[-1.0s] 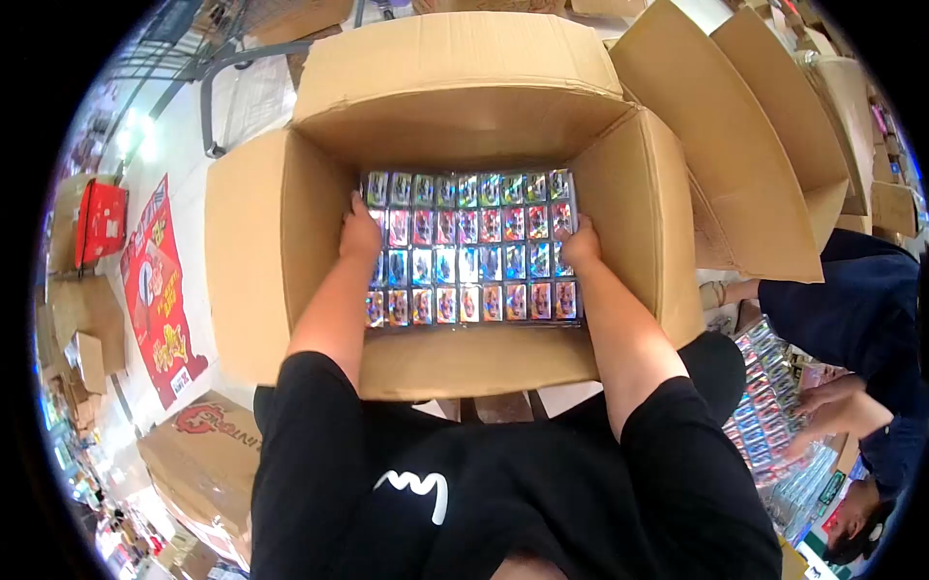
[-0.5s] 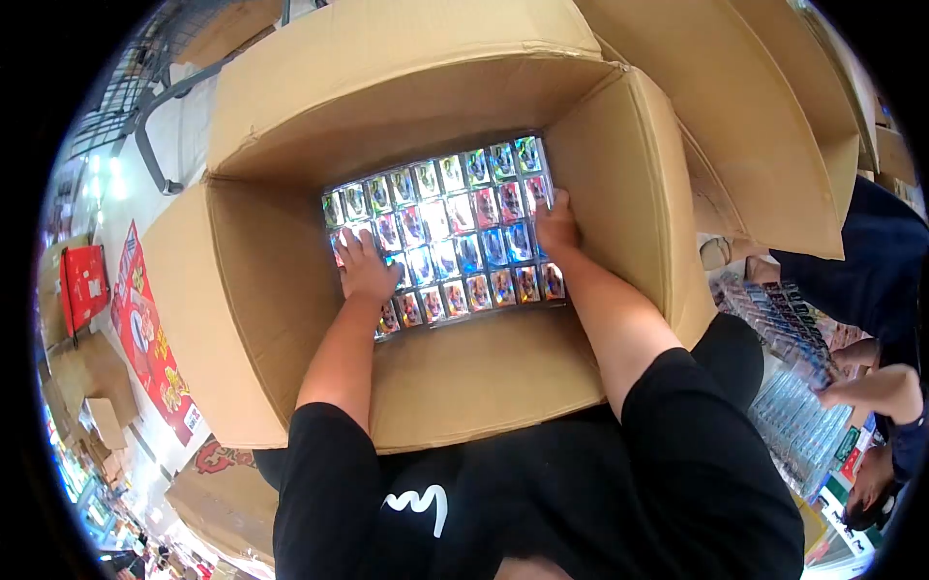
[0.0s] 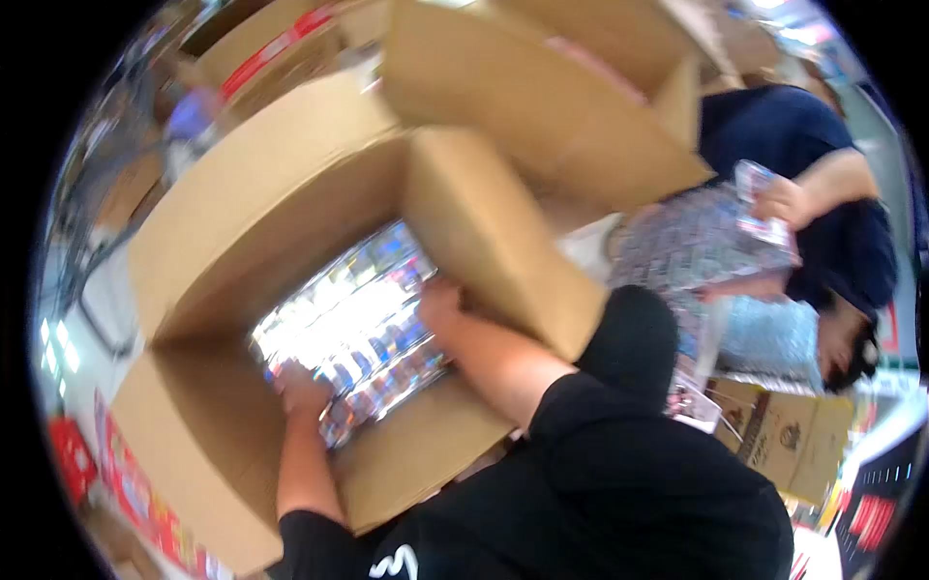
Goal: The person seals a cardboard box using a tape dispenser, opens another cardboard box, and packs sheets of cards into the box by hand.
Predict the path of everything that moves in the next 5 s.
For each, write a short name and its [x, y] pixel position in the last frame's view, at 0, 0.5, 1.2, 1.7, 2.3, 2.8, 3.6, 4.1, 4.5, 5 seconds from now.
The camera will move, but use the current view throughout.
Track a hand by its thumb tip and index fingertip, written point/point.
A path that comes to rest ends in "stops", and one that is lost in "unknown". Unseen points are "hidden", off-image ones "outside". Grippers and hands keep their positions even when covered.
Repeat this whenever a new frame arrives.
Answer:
clear blister sheet of colorful toy cars: [353, 331] [364, 354] [364, 354] [364, 354] hidden hidden hidden hidden hidden hidden
clear blister sheet of colorful toy cars: [700, 239] [693, 224] [811, 253] [376, 348] [351, 337] [349, 338] [449, 430] stops
clear blister sheet of colorful toy cars: hidden hidden [668, 208] [668, 208] [668, 208] [668, 208] [668, 208] [663, 153] [729, 213] [365, 432]
left hand: [322, 380]/[297, 362] [355, 337]/[338, 299] [557, 533]/[482, 341] [240, 503]/[215, 463] [290, 398]/[271, 403] [315, 407]/[309, 405] [612, 361]/[586, 269] [829, 207]/[817, 102] [771, 398]/[771, 330] outside
right hand: [428, 303]/[434, 280] [811, 266]/[816, 229] unknown

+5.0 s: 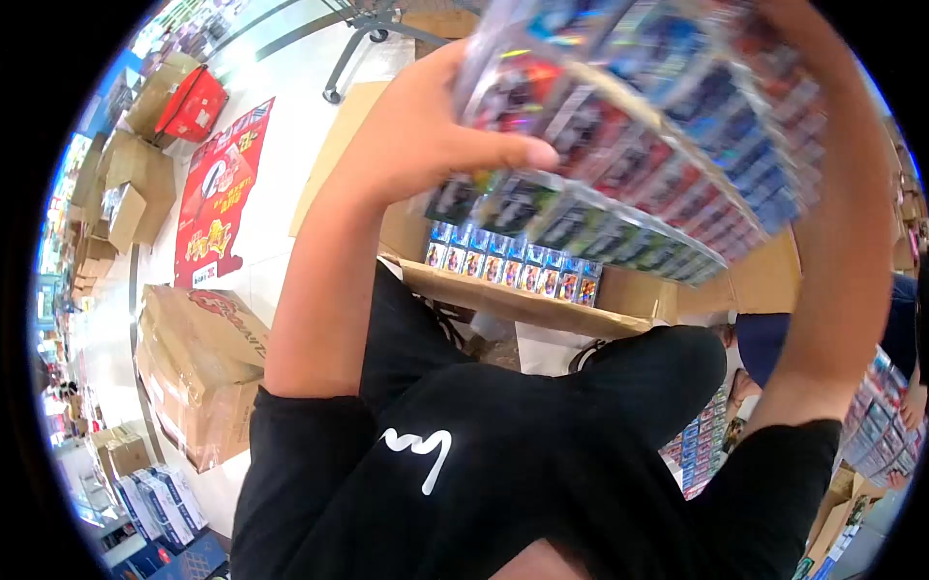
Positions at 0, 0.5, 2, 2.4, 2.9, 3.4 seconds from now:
clear blister sheet of colorful toy cars: [639, 130] [528, 222] [520, 229] [520, 229] [520, 229] hidden
clear blister sheet of colorful toy cars: [878, 420] [878, 420] [858, 259] [860, 275] [873, 245] [462, 183]
left hand: [539, 137]/[517, 83] [464, 216]/[460, 205] [655, 174]/[644, 131] [745, 226]/[740, 246] [716, 244]/[669, 215] [418, 162]/[416, 161]
right hand: outside [655, 191]/[675, 172] [912, 347]/[911, 340] unknown

